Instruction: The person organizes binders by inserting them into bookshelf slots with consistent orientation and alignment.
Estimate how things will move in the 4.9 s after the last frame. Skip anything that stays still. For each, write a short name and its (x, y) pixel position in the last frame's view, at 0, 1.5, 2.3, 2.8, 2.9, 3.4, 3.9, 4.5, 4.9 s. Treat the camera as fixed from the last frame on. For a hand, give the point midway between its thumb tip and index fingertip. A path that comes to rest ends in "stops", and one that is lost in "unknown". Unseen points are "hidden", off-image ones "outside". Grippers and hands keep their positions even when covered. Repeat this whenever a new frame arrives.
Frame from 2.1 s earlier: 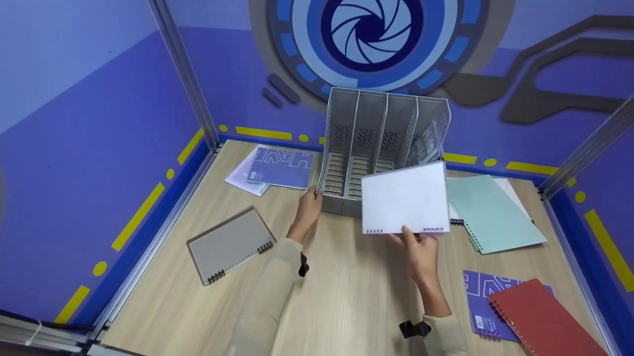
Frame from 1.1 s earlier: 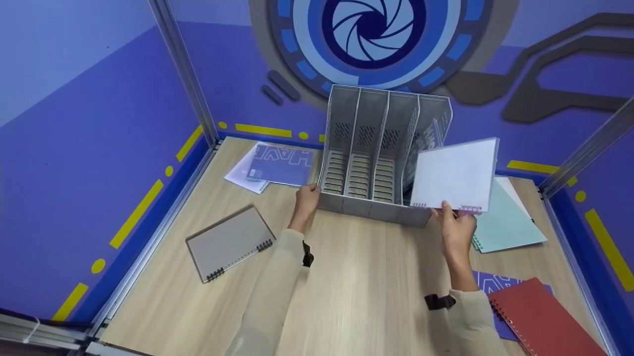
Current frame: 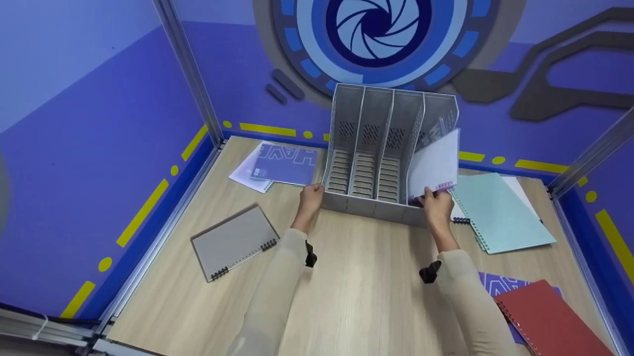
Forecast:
white spiral notebook: (435, 166) (429, 158) stops
left hand: (324, 194) (324, 194) (323, 194) (323, 194) (323, 194) (324, 193) (326, 194) (320, 196) (275, 231)
right hand: (431, 190) (424, 180) (423, 184) (422, 184) (422, 184) (425, 181) (414, 199) (355, 245) (334, 258)

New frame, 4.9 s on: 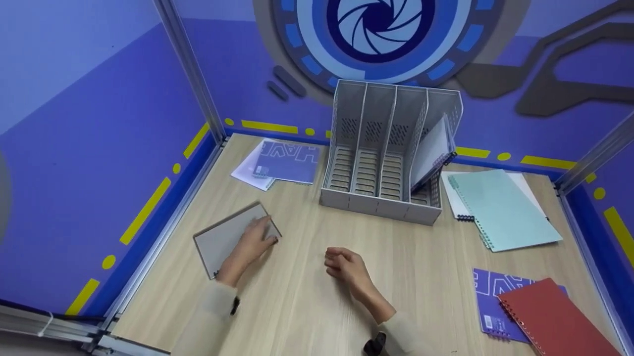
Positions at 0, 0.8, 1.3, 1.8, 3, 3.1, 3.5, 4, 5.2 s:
gray spiral notebook: (232, 237) (237, 237) (237, 236) (237, 234) (274, 229) (278, 229) (293, 231) (298, 231) (343, 212)
left hand: (277, 229) (233, 256) (235, 260) (235, 259) (274, 256) (277, 256) (292, 258) (297, 260) (313, 227)
right hand: (336, 256) (331, 259) (330, 260) (330, 260) (298, 256) (296, 255) (300, 251) (305, 250) (349, 237)

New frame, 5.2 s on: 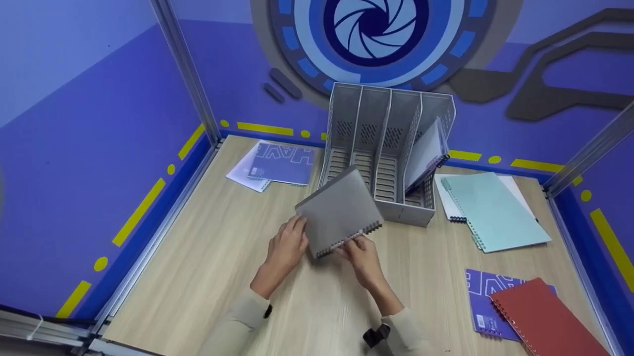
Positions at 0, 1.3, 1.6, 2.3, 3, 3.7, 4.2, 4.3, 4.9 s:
gray spiral notebook: (339, 213) (419, 171) (424, 162) (403, 147) (398, 150) stops
left hand: (308, 228) (328, 190) stops
right hand: (345, 238) (416, 196) (418, 189) (406, 173) (397, 172) (395, 174) stops

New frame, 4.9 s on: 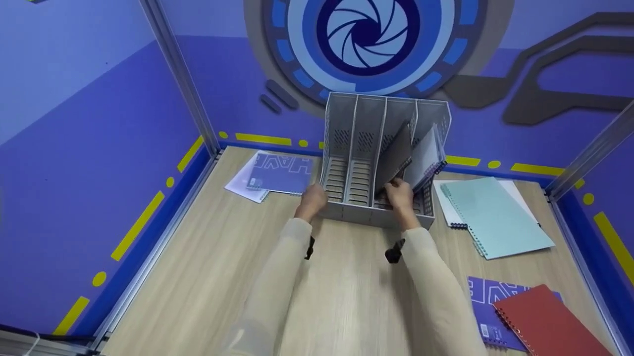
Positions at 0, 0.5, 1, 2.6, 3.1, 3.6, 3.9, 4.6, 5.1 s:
red spiral notebook: (550, 323) (550, 323) (550, 323) (550, 323) (544, 329) (528, 316) (523, 312) (511, 304) (510, 300)
left hand: (326, 200) (325, 200) (384, 224) (507, 338) (502, 326) (481, 307) (478, 304) (469, 304) (463, 297)
right hand: (393, 184) (418, 211) (454, 266) unknown

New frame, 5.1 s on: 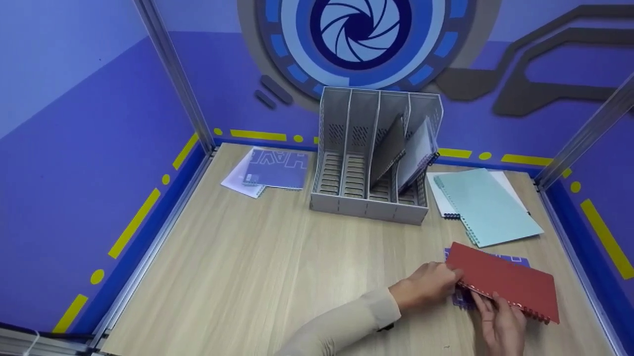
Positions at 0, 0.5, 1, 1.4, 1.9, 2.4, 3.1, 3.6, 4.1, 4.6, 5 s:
red spiral notebook: (502, 283) (498, 269) (479, 254) (457, 239) (442, 222) (430, 189) (407, 160) (395, 161) (388, 158) stops
left hand: (457, 283) (429, 257) (339, 191) (322, 189) (318, 195) stops
right hand: (503, 290) (498, 282) (476, 279) (453, 260) (436, 246) (425, 213) (403, 186) (390, 184) (386, 180) (382, 193) (381, 188)

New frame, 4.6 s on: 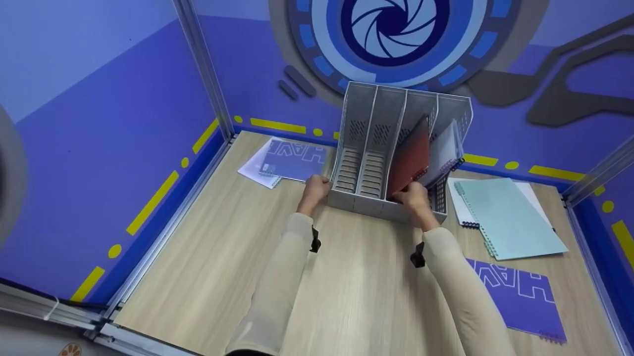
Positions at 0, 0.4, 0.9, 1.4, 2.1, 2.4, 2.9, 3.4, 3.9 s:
left hand: (330, 190) (330, 189) (330, 190) (330, 190) (330, 190) (330, 190) (331, 189) (335, 190) (364, 215)
right hand: (399, 195) (399, 189) (404, 186) (403, 178) (399, 182) (400, 189) (419, 218) (446, 250) (475, 282)

